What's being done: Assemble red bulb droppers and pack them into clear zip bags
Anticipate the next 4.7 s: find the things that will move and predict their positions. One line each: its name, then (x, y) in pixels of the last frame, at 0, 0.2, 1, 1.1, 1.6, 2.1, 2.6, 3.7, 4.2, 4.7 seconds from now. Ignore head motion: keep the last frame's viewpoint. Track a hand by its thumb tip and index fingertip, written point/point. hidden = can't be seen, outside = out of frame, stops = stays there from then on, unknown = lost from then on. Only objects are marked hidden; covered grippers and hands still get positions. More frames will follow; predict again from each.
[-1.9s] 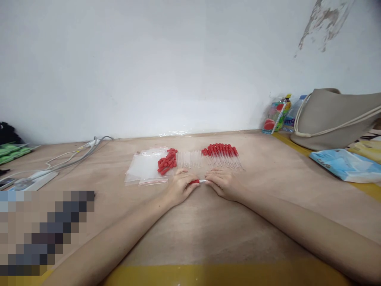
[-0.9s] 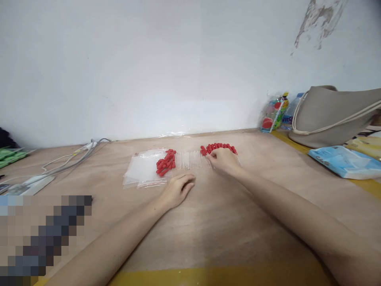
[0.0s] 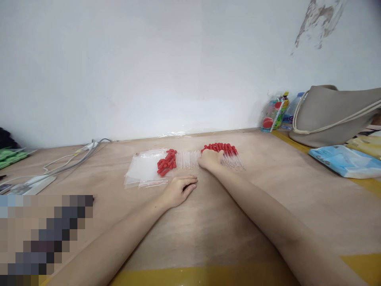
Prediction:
red rubber bulb: hidden hidden (165, 165) (165, 165) (192, 177) (194, 182) (195, 185) (195, 187) (203, 169) (201, 150)
clear glass dropper tube: hidden (198, 160) (209, 172) (210, 173) (210, 174) (207, 181) (207, 184) (206, 186) (215, 171) hidden
left hand: (196, 185)/(201, 181) (194, 184)/(198, 181) (163, 162)/(162, 163) (162, 162)/(162, 162) (194, 180)/(194, 177) (196, 183)/(197, 183) (199, 187)/(199, 187) (199, 189)/(200, 189) (192, 183)/(194, 176) (193, 184)/(195, 184)
right hand: (202, 158)/(204, 159) (201, 157)/(203, 160) (215, 175)/(210, 174) (215, 176)/(211, 174) (212, 177)/(207, 174) (209, 182)/(204, 181) (209, 183)/(208, 186) (204, 186)/(207, 190) (212, 171)/(214, 176) (202, 154)/(205, 155)

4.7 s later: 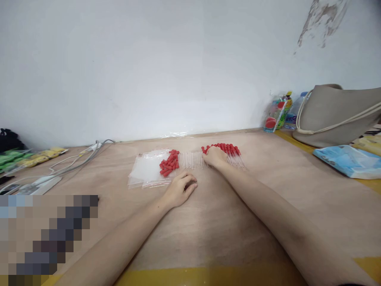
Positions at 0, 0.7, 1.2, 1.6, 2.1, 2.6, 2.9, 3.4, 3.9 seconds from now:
red rubber bulb: hidden hidden hidden hidden (170, 154) (186, 175) (194, 181) stops
clear glass dropper tube: hidden hidden (200, 160) (206, 163) (210, 178) (209, 177) (212, 175) (210, 178) (209, 180)
left hand: (196, 184)/(198, 184) (196, 184)/(197, 184) (192, 179)/(191, 176) (170, 161)/(166, 161) (173, 154)/(170, 153) (186, 168)/(189, 168) (195, 184)/(194, 182) (197, 180)/(200, 180) (199, 181)/(201, 181)
right hand: (205, 154)/(208, 155) (204, 159)/(205, 156) (202, 157)/(205, 156) (208, 165)/(213, 170) (210, 183)/(212, 178) (211, 178)/(214, 179) (216, 176)/(211, 176) (213, 179)/(210, 179) (212, 181)/(208, 181)

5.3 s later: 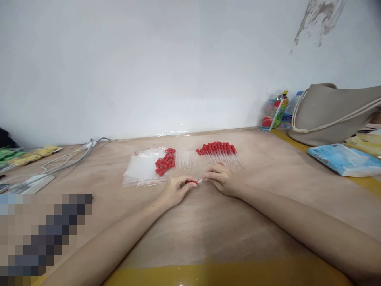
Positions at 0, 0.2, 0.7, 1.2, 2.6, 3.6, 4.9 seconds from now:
red rubber bulb: (193, 182) (193, 182) (191, 182) (192, 181) (197, 170) (198, 151) hidden
clear glass dropper tube: (205, 180) (205, 179) (203, 181) (203, 180) (210, 170) hidden hidden
left hand: (195, 183)/(198, 183) (197, 184)/(198, 184) (198, 184)/(197, 182) (196, 184)/(196, 179) (192, 184)/(195, 174) (192, 188)/(197, 179) (173, 155)/(173, 155)
right hand: (207, 178)/(202, 179) (208, 177)/(203, 179) (205, 180)/(206, 184) (204, 181)/(204, 180) (208, 169)/(209, 171) (197, 156)/(201, 155) (207, 183)/(203, 181)

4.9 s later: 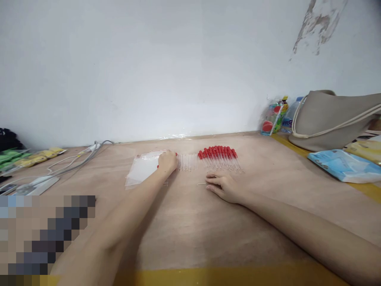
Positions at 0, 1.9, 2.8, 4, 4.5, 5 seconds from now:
red rubber bulb: hidden (193, 185) (193, 186) (194, 186) (205, 150) hidden
clear glass dropper tube: (207, 184) (205, 184) (205, 186) (203, 186) (211, 158) hidden
left hand: (175, 158)/(174, 158) (196, 189)/(199, 185) (195, 190)/(198, 184) (197, 191)/(199, 187) (196, 203)/(200, 182) (196, 203)/(199, 182)
right hand: (208, 187)/(205, 185) (208, 184)/(204, 185) (208, 188)/(205, 187) (202, 188)/(201, 189) (208, 156)/(210, 161) (197, 160)/(202, 161)

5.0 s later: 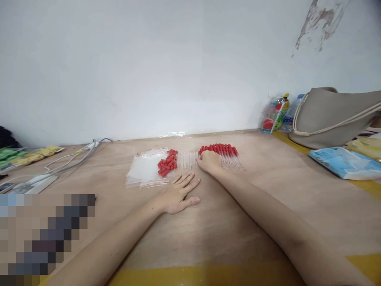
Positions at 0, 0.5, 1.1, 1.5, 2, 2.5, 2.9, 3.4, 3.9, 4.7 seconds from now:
red rubber bulb: hidden hidden (167, 165) (178, 164) (189, 181) (194, 180) (192, 176) (195, 183) stops
clear glass dropper tube: hidden (196, 161) (207, 180) (207, 181) (207, 182) (208, 178) (206, 179) (208, 183) stops
left hand: (197, 200)/(200, 180) (183, 175)/(182, 172) (171, 164)/(168, 166) (176, 168)/(174, 167) (195, 183)/(194, 177) (196, 183)/(200, 179) (194, 179)/(197, 178) (198, 186)/(201, 185) (199, 189)/(200, 185) (197, 187)/(199, 181)
right hand: (198, 158)/(202, 158) (196, 159)/(200, 158) (213, 179)/(215, 181) (209, 182)/(207, 182) (211, 182)/(207, 182) (214, 181)/(208, 179) (211, 183)/(205, 182) (213, 183)/(208, 184) (212, 185)/(207, 187) (206, 184)/(206, 185)

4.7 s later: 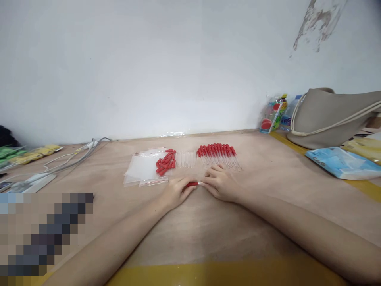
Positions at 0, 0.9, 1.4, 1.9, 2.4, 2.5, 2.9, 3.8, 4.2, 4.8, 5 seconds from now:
red rubber bulb: (192, 184) (207, 148) hidden hidden hidden hidden hidden hidden hidden hidden hidden
red rubber bulb: hidden hidden hidden hidden (167, 162) (167, 162) (188, 183) (190, 179) (192, 183) (193, 186) (193, 187)
clear glass dropper tube: hidden hidden (194, 160) (195, 165) (202, 183) (202, 183) (204, 183) (204, 179) (204, 182) (205, 184) (205, 186)
left hand: (195, 187)/(197, 181) (192, 186)/(196, 183) (192, 186)/(196, 184) (180, 173)/(179, 173) (173, 166)/(172, 166) (172, 164)/(172, 164) (183, 185)/(186, 184) (191, 180)/(193, 180) (194, 185)/(196, 186) (197, 188)/(198, 187) (197, 190)/(198, 188)
right hand: (203, 184)/(204, 184) (206, 151)/(211, 152) (196, 159)/(198, 157) (200, 166)/(201, 169) (209, 183)/(210, 182) (208, 184)/(207, 182) (207, 186)/(203, 182) (209, 181)/(206, 182) (210, 182)/(206, 184) (209, 184)/(206, 186) (206, 186)/(206, 190)

